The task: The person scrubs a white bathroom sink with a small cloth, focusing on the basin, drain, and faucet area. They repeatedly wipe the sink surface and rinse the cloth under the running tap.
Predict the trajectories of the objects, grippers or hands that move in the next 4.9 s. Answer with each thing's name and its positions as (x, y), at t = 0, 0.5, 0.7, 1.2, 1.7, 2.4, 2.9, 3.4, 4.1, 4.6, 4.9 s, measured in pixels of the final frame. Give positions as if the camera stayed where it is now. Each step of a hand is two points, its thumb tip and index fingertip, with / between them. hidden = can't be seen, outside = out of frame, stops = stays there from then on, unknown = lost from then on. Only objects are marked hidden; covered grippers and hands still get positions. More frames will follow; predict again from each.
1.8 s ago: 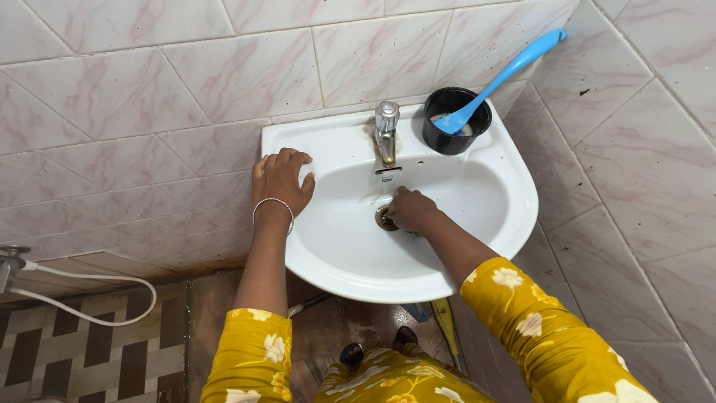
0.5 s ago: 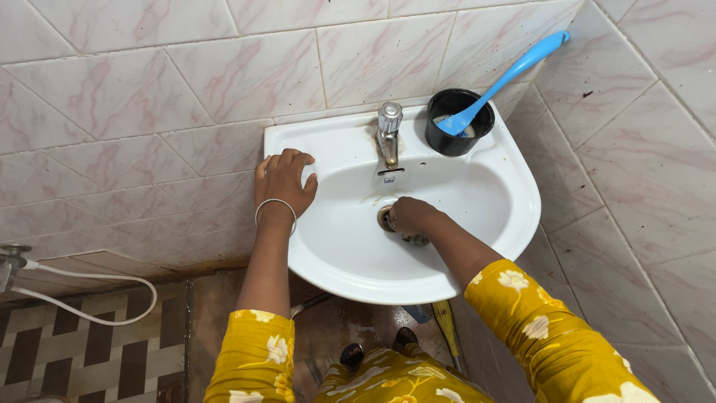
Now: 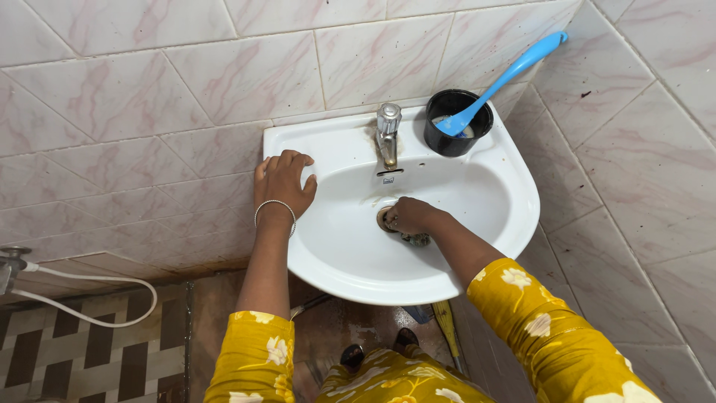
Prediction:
small grey-green cloth: (412, 236) (390, 218) (365, 231) (381, 226) (368, 236) (379, 233) (381, 249) (391, 252) (410, 251) (412, 256) (425, 236)
right hand: (395, 227)/(390, 227) (376, 215)/(372, 206) (368, 246)/(352, 229) (377, 233)/(370, 225) (375, 259)/(351, 233) (365, 249)/(356, 234) (363, 258)/(357, 255) (380, 264)/(369, 257) (385, 257)/(386, 255) (401, 265)/(388, 257) (417, 251)/(406, 240)

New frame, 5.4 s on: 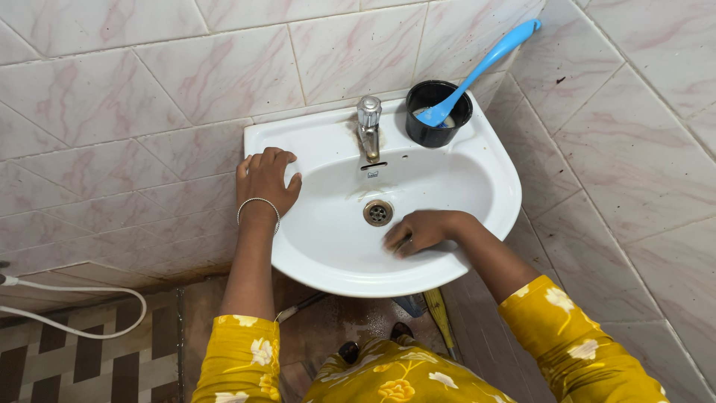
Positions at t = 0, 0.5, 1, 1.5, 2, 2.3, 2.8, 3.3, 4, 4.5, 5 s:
small grey-green cloth: (403, 242) (391, 255) (400, 253) (419, 241) (426, 225) (422, 234) (425, 236) (404, 252) (442, 232) (428, 254) (460, 227)
left hand: (298, 177)/(292, 160) (309, 179)/(301, 146) (309, 184)/(300, 146) stops
right hand: (401, 260)/(386, 250) (392, 268)/(372, 257) (400, 266)/(384, 260) (409, 257)/(400, 252) (422, 234)/(432, 228) (412, 250)/(409, 242) (417, 249)/(430, 242) (401, 266)/(386, 264) (431, 241)/(430, 240) (422, 262)/(423, 258) (457, 234)/(454, 228)

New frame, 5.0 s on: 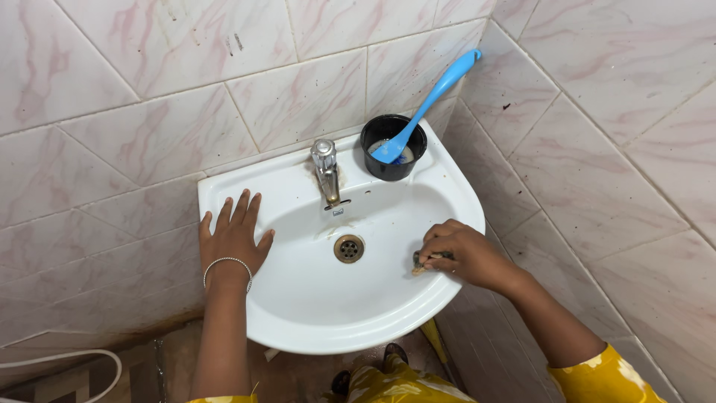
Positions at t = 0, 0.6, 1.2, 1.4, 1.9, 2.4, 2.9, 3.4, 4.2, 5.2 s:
small grey-green cloth: (430, 260) (447, 226) (442, 209) (435, 191) (389, 285) (388, 269) (380, 275) (387, 241) (412, 233) (394, 287)
right hand: (427, 268)/(423, 261) (442, 240)/(434, 220) (437, 217)/(440, 199) (429, 200)/(434, 185) (386, 297)/(381, 290) (388, 277)/(377, 271) (385, 284)/(367, 283) (390, 254)/(382, 240) (412, 246)/(403, 243) (395, 298)/(388, 296)

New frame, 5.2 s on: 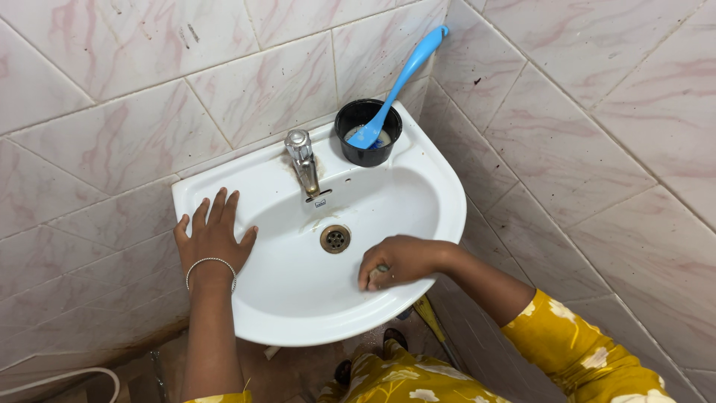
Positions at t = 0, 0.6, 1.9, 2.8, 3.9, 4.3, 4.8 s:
small grey-green cloth: (379, 274) (407, 252) (416, 174) (424, 187) (353, 292) (393, 228) (390, 232)
right hand: (380, 285)/(374, 283) (397, 267)/(394, 261) (413, 175)/(412, 164) (427, 185)/(422, 177) (339, 308)/(341, 303) (388, 240)/(394, 237) (392, 237)/(391, 238)

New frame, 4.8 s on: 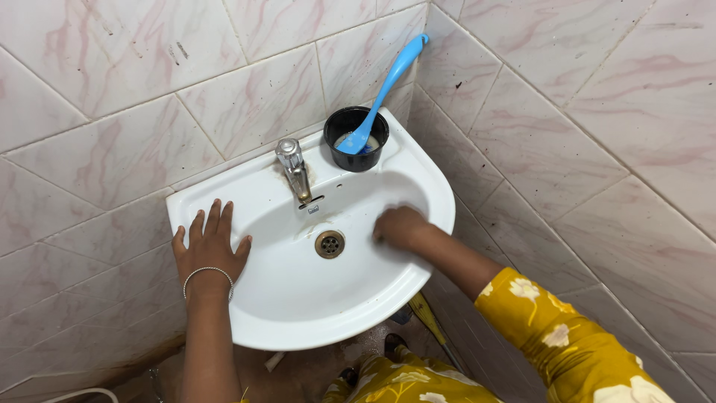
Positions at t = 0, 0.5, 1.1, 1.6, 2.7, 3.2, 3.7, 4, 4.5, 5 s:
small grey-green cloth: (380, 236) (371, 229) (367, 233) (374, 246) (397, 185) (399, 186) (317, 206) (285, 219) (282, 220) (276, 219)
black plastic cup: (356, 139) (356, 139) (356, 139) (361, 139) (360, 145) (350, 147) (259, 172) (222, 194) (221, 203) (216, 203)
blue long-handled brush: (381, 96) (381, 96) (381, 96) (386, 93) (385, 102) (372, 97) (284, 115) (253, 143) (251, 157) (251, 161)
left hand: (247, 239)/(228, 204) (297, 218)/(263, 169) (320, 140)/(298, 122) (340, 132)/(327, 137) (334, 150)/(335, 147) (330, 156)/(319, 142) (242, 179)/(226, 164) (210, 198)/(195, 188) (216, 207)/(207, 206) (212, 210)/(177, 209)
right hand: (383, 241)/(382, 242) (379, 238)/(368, 241) (381, 239)/(365, 234) (379, 253)/(361, 251) (385, 144)/(385, 130) (375, 138)/(380, 124) (290, 161)/(290, 143) (249, 179)/(251, 165) (245, 172)/(248, 177) (242, 179)/(252, 187)

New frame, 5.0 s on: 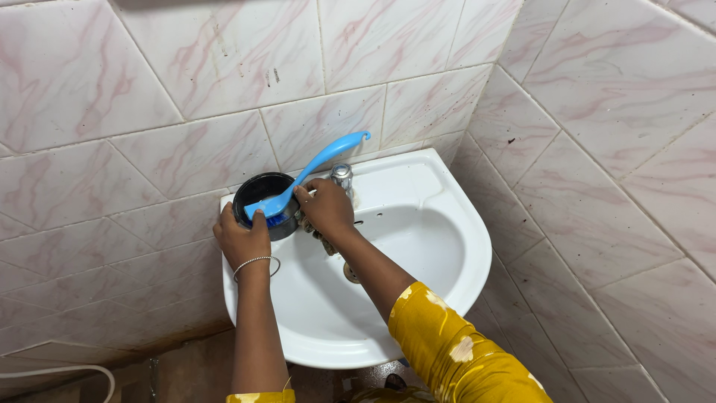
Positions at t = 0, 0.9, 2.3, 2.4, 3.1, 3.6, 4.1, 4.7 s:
small grey-green cloth: (318, 231) (382, 193) (386, 194) (390, 179) (387, 192) (389, 198) (375, 177) (424, 179)
left hand: (260, 211)/(228, 204) (329, 196)/(330, 185) (374, 186)/(358, 157) (376, 185)/(358, 157) (370, 185)/(359, 160) (372, 185)/(359, 164) (373, 187)/(361, 163) (366, 191)/(361, 165)
right hand: (295, 188)/(301, 197) (385, 154)/(379, 159) (388, 202)/(377, 186) (394, 190)/(387, 173) (396, 205)/(383, 188) (393, 209)/(375, 194) (383, 184)/(374, 165) (424, 187)/(417, 173)

